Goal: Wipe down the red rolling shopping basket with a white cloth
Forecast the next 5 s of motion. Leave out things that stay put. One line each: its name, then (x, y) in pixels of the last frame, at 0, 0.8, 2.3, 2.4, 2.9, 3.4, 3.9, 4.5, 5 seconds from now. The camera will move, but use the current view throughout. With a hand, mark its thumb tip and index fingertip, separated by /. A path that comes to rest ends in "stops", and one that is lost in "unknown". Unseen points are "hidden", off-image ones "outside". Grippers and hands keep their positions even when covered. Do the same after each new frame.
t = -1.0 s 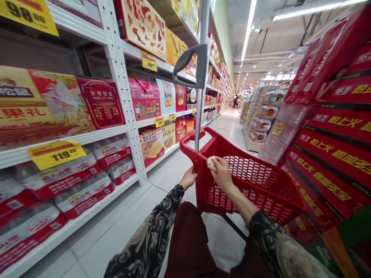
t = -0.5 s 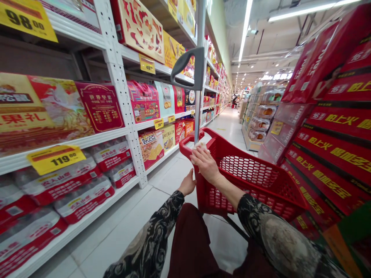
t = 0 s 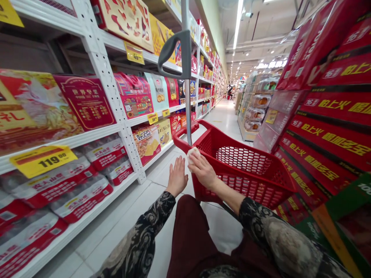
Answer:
red rolling shopping basket: (233, 168) (232, 167) (223, 163) (224, 162) (220, 159) stops
white cloth: (194, 154) (214, 155) (233, 174) (232, 175) (259, 176) (246, 173) (233, 173) (221, 169) (222, 173)
left hand: (185, 175)/(185, 159) (196, 177)/(199, 161) (220, 186)/(225, 174) (221, 186)/(226, 174) (229, 189)/(236, 176) (224, 187)/(229, 174) (221, 184)/(225, 172) (213, 177)/(213, 164) (210, 177)/(211, 164)
right hand: (192, 169)/(188, 168) (210, 168)/(205, 166) (233, 185)/(228, 182) (234, 187)/(227, 183) (258, 189)/(251, 184) (246, 185)/(240, 182) (233, 184)/(228, 181) (223, 179)/(218, 176) (224, 182)/(218, 178)

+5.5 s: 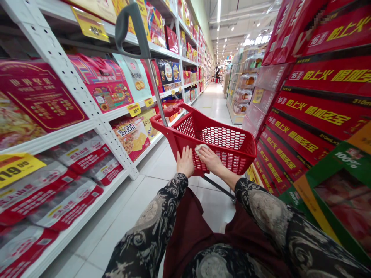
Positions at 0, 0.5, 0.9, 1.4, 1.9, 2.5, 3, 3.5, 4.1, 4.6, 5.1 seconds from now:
white cloth: (201, 149) (189, 141) (197, 154) (184, 145) (166, 129) (179, 143) (202, 159) (210, 156) (222, 154) (233, 153) (245, 154)
left hand: (191, 162)/(191, 149) (181, 158)/(180, 146) (182, 158)/(181, 146) (171, 158)/(168, 144) (165, 153)/(161, 139) (173, 157)/(170, 143) (192, 165)/(192, 152) (202, 160)/(201, 148) (213, 162)/(214, 149) (222, 163)/(226, 151) (207, 154)/(208, 141)
right hand: (201, 159)/(196, 155) (191, 151)/(186, 149) (197, 162)/(192, 160) (185, 154)/(180, 151) (167, 139)/(162, 135) (184, 154)/(179, 153) (204, 168)/(199, 166) (215, 164)/(209, 162) (227, 164)/(220, 158) (237, 164)/(229, 158) (252, 166)/(245, 158)

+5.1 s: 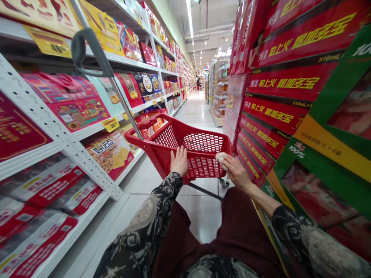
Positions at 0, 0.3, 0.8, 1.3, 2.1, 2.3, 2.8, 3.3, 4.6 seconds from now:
red rolling shopping basket: (184, 149) (185, 149) (189, 153) (188, 153) (194, 154) (194, 155) (198, 155) (201, 155) (198, 159)
white cloth: (221, 158) (219, 155) (224, 154) (209, 156) (208, 151) (203, 153) (215, 150) (196, 153) (143, 118)
left hand: (186, 162)/(186, 150) (185, 166)/(185, 151) (196, 169)/(194, 153) (194, 168)/(193, 155) (189, 164)/(186, 150) (191, 165)/(187, 150) (181, 158)/(182, 149) (190, 162)/(192, 150) (152, 144)/(141, 126)
right hand: (228, 168)/(221, 162) (225, 162)/(219, 154) (228, 157)/(223, 150) (214, 160)/(208, 153) (212, 154)/(207, 148) (207, 156)/(201, 149) (220, 152)/(214, 149) (200, 156)/(193, 149) (155, 134)/(143, 128)

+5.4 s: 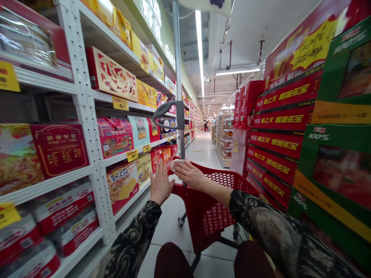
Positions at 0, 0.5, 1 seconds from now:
white cloth: (173, 165) (171, 139) (172, 139)
right hand: (180, 177)/(173, 172) (180, 151)/(170, 144) (182, 150)/(171, 144)

